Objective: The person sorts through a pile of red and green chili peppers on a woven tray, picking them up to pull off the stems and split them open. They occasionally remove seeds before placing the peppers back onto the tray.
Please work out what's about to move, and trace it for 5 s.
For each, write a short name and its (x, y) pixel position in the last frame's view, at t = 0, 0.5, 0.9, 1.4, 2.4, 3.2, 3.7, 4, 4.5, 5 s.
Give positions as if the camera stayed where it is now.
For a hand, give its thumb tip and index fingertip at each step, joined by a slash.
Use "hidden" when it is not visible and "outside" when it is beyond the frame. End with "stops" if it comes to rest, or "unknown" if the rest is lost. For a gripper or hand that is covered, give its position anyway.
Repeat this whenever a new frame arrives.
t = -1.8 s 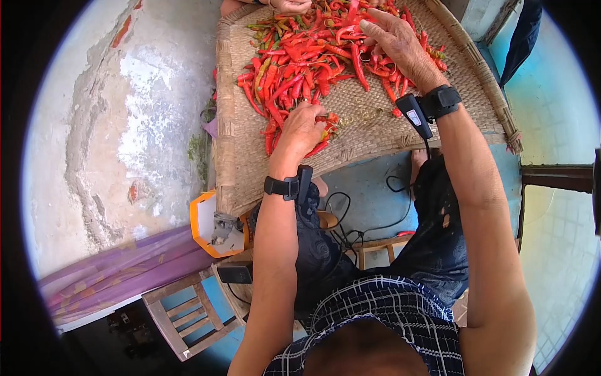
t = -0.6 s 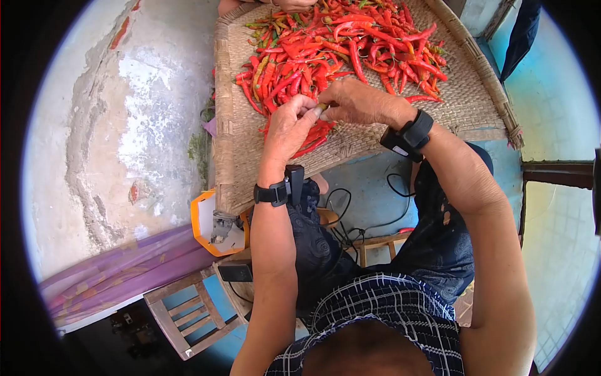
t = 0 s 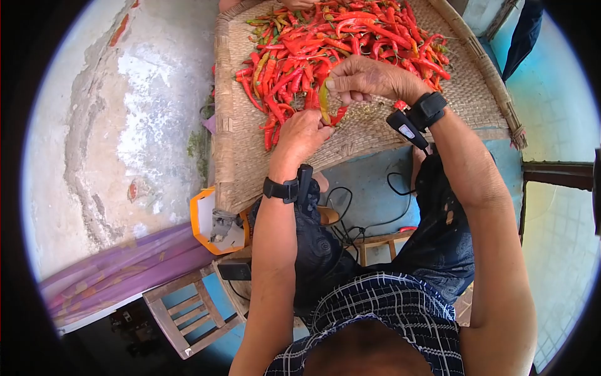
yellow-green chili pepper: (324, 102) (326, 17) hidden hidden hidden hidden hidden hidden hidden hidden
thin red chili pepper: hidden hidden hidden hidden (313, 99) (329, 94) hidden hidden hidden hidden
left hand: (331, 133)/(323, 124) (326, 132)/(324, 124) (309, 94)/(313, 91) (310, 117)/(317, 105) (310, 114)/(303, 103) (308, 103)/(303, 95) (317, 98)/(311, 89) (309, 91)/(306, 84) (329, 116)/(327, 112) (315, 141)/(308, 139)
right hand: (327, 89)/(342, 99) (354, 17)/(344, 28) (316, 105)/(322, 101) (364, 20)/(355, 26) (358, 20)/(356, 18) (349, 90)/(351, 82) (331, 104)/(330, 94) (325, 100)/(339, 96) (342, 116)/(346, 108) (348, 40)/(352, 25)

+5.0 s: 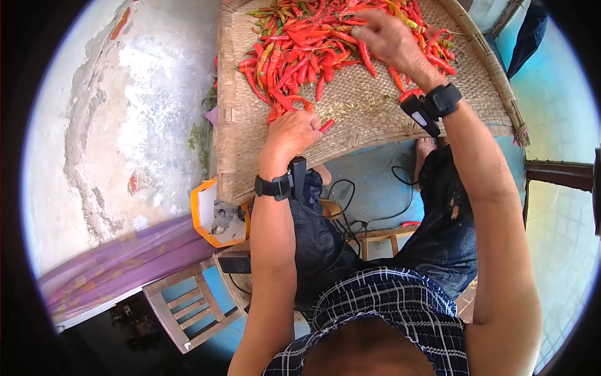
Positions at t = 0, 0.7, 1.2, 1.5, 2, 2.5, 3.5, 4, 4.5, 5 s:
slender red chili pepper: (325, 127) (339, 30) hidden hidden hidden hidden hidden hidden hidden hidden
small red chili pepper: hidden hidden hidden (323, 101) (320, 94) (350, 40) hidden hidden hidden hidden
thin orange-red chili pepper: hidden hidden hidden hidden hidden hidden (352, 99) (339, 101) (350, 33) hidden
left hand: (319, 133)/(312, 130) (289, 114)/(278, 106) (335, 118)/(334, 110) (324, 105)/(325, 96) (323, 95)/(319, 86) (311, 91)/(313, 90) (346, 118)/(344, 94) (317, 126)/(316, 115) (317, 126)/(312, 117) (311, 99)/(306, 95)
right hand: (354, 32)/(358, 17) (353, 37)/(348, 37) (344, 94)/(332, 91) (340, 97)/(328, 89) (329, 101)/(332, 90) (358, 30)/(360, 36) (361, 87)/(359, 75) (359, 92)/(363, 88) (357, 59)/(354, 41) (353, 88)/(355, 80)

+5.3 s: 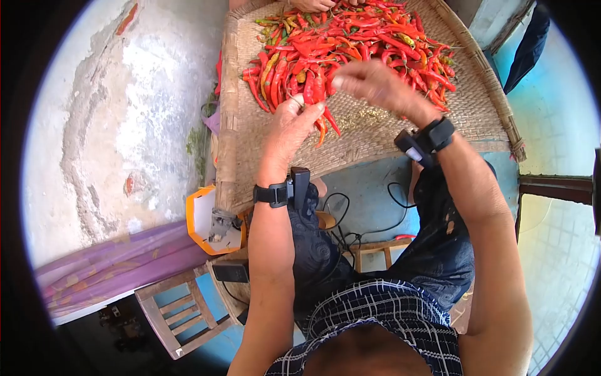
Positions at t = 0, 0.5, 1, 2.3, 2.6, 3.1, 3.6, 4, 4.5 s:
plump red chili pepper: (315, 88) (355, 35) hidden hidden hidden hidden hidden hidden hidden
tapered red chili pepper: (330, 119) (311, 105) (314, 103) hidden hidden hidden hidden hidden hidden
small orange chili pepper: (320, 132) (318, 126) (314, 129) hidden (341, 105) hidden hidden hidden hidden
bunch of red chili peppers: hidden hidden (304, 70) (302, 69) (306, 79) (312, 104) (305, 105) stops
red chili pepper: hidden hidden hidden hidden hidden hidden hidden (293, 105) (319, 115)
left hand: (319, 104)/(322, 108) (312, 104)/(313, 101) (313, 107)/(311, 97) (319, 44)/(298, 34) (319, 63)/(306, 53) (328, 96)/(323, 83) (298, 94)/(307, 89) (275, 93)/(275, 80) (302, 91)/(304, 84)
right hand: (335, 85)/(336, 82) (375, 30)/(365, 37) (329, 112)/(342, 116) (345, 108)/(342, 105) (350, 92)/(348, 86) (365, 82)/(360, 68) (351, 86)/(347, 80) (342, 84)/(349, 93) (332, 114)/(333, 108)

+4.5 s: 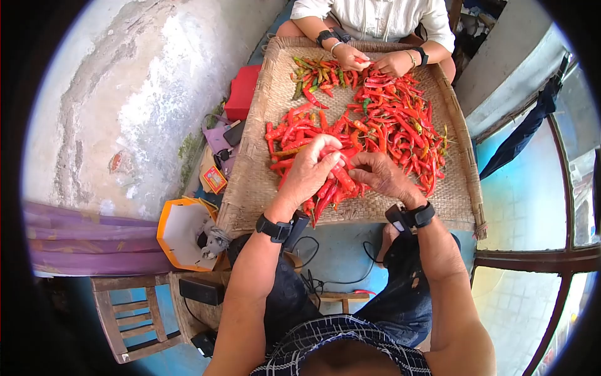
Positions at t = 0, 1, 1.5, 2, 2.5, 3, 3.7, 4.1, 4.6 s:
red chili pepper: (342, 176) (400, 107) hidden hidden hidden hidden hidden hidden hidden
thick red chili pepper: hidden hidden (343, 154) (376, 125) hidden hidden hidden hidden hidden
long red chili pepper: hidden hidden hidden (331, 132) (367, 135) hidden hidden hidden hidden
left hand: (339, 153)/(341, 147) (329, 151)/(324, 137) (332, 162)/(332, 153) (318, 151)/(320, 139) (332, 151)/(333, 143) (322, 143)/(320, 137) (332, 168)/(324, 160) (335, 163)/(335, 156) (344, 178)/(343, 168)
right hand: (351, 177)/(351, 171) (388, 127)/(389, 119) (354, 156)/(350, 144) (389, 116)/(381, 124) (378, 125)/(376, 135) (361, 139)/(359, 137) (400, 113)/(392, 112) (348, 162)/(347, 155) (391, 120)/(387, 116)

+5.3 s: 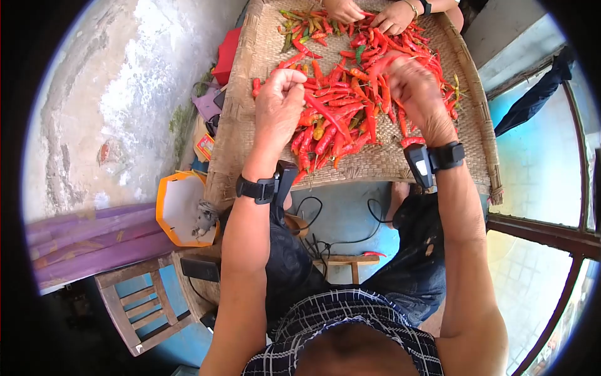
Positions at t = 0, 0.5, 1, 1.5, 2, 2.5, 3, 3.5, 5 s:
long red chili pepper: (325, 113) (337, 117) hidden hidden hidden hidden hidden hidden hidden
red chili pepper: hidden hidden hidden hidden hidden hidden (321, 113) (383, 50) hidden
left hand: (300, 88)/(304, 84) (304, 102)/(306, 96) (324, 114)/(326, 103) (341, 119)/(337, 105) (301, 107)/(301, 96) (336, 104)/(334, 81) (303, 122)/(312, 108) (297, 109)/(304, 87) (330, 102)/(326, 93)
right hand: (397, 62)/(390, 65) (351, 118)/(362, 127) (340, 109)/(338, 95) (394, 69)/(392, 65) (376, 124)/(374, 113) (374, 88)/(377, 69) (340, 120)/(332, 112) (418, 50)/(405, 52) (344, 116)/(344, 109)

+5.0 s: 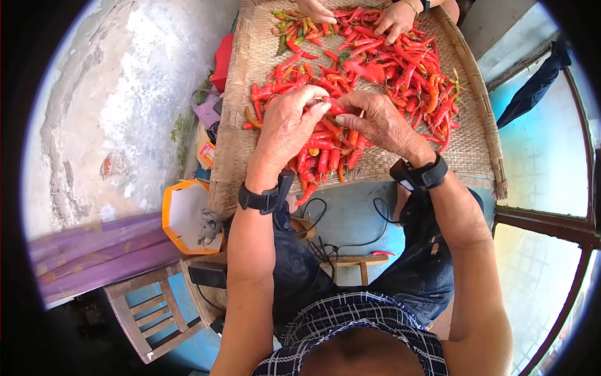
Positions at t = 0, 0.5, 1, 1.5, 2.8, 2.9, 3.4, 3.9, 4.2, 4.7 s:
curved red chili pepper: (306, 195) (306, 195) (306, 195) (306, 195) (299, 195) (300, 167) (357, 73) hidden hidden hidden
large red chili pepper: hidden hidden hidden hidden (289, 77) (291, 76) (318, 76) (323, 76) (351, 84) (366, 22)
left hand: (326, 105)/(322, 96) (323, 121)/(323, 111) (314, 110)/(316, 98) (353, 143)/(351, 112) (289, 94)/(281, 87) (288, 92)/(278, 87) (308, 94)/(305, 84) (320, 96)/(307, 94) (334, 119)/(323, 114) (300, 101)/(298, 98)
right hand: (341, 118)/(341, 110) (352, 114)/(350, 102) (353, 134)/(351, 130) (377, 94)/(378, 89) (320, 188)/(311, 180) (311, 172)/(312, 166) (365, 79)/(367, 96) (401, 49)/(390, 47) (343, 96)/(343, 102) (406, 51)/(398, 52)

